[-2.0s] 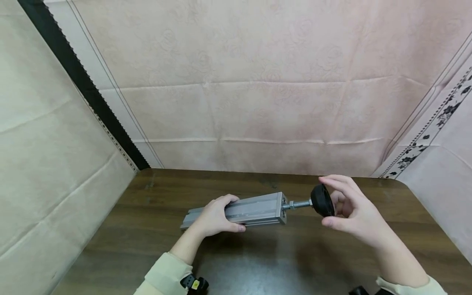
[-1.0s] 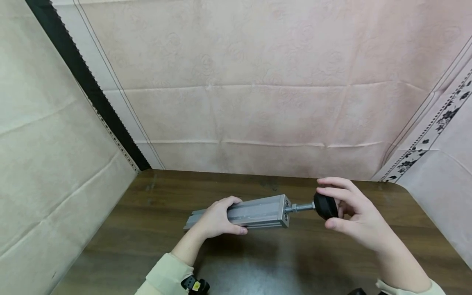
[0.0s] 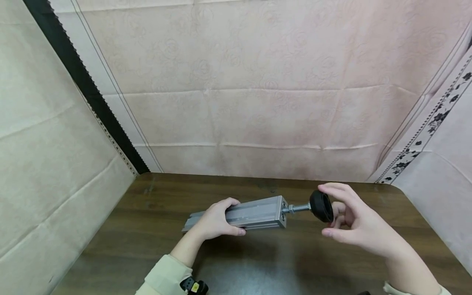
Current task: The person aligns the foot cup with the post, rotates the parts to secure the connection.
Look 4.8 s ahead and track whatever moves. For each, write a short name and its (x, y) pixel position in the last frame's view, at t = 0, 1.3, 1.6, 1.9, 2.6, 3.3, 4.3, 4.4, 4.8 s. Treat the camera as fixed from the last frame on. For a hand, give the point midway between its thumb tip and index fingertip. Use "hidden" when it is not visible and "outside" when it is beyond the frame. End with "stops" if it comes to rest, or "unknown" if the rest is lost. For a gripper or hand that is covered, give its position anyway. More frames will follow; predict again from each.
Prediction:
right hand: (319, 210) (317, 212) (315, 204) (316, 206) (312, 205) (319, 212) (316, 205) (316, 203) (314, 200)

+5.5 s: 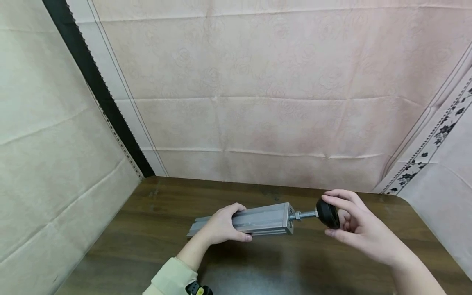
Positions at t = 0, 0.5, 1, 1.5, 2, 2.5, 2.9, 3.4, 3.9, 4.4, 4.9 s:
black foot cup with threaded stem: (323, 213) (325, 215) (326, 217) (326, 217) (327, 220) (327, 220) (327, 221) (327, 223) (327, 225) (325, 220) (325, 220)
right hand: (324, 216) (323, 221) (320, 221) (321, 215) (320, 214) (325, 213) (327, 226) (324, 229) (322, 231) (321, 217) (318, 209)

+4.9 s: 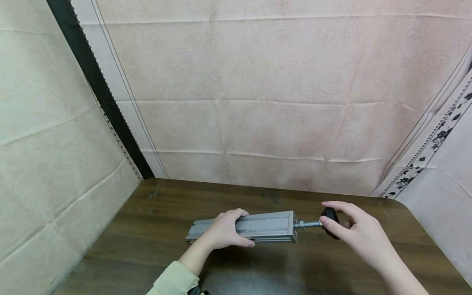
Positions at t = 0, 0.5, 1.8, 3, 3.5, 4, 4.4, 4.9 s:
right hand: (320, 212) (329, 221) (321, 223) (330, 234) (327, 231) (326, 228) (324, 221) (320, 212)

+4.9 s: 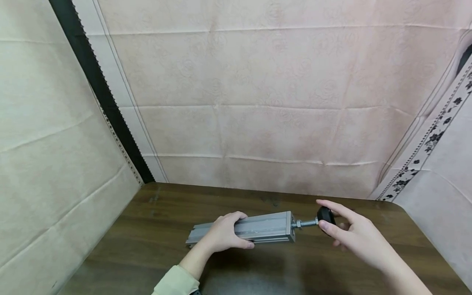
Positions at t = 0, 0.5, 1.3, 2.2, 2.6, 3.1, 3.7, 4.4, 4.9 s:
black foot cup with threaded stem: (322, 219) (322, 219) (319, 217) (324, 226) stops
right hand: (317, 212) (316, 206) (323, 220) (320, 230) (320, 227) (318, 214) (325, 211) (326, 235) (323, 228)

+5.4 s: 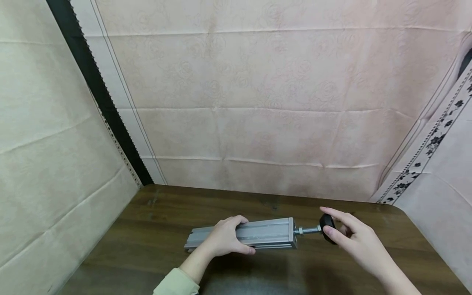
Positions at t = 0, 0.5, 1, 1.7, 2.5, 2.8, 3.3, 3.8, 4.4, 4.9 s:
right hand: (321, 218) (322, 215) (325, 238) (322, 225) (320, 212) (320, 210) (326, 228) (320, 236) (319, 227) (318, 222)

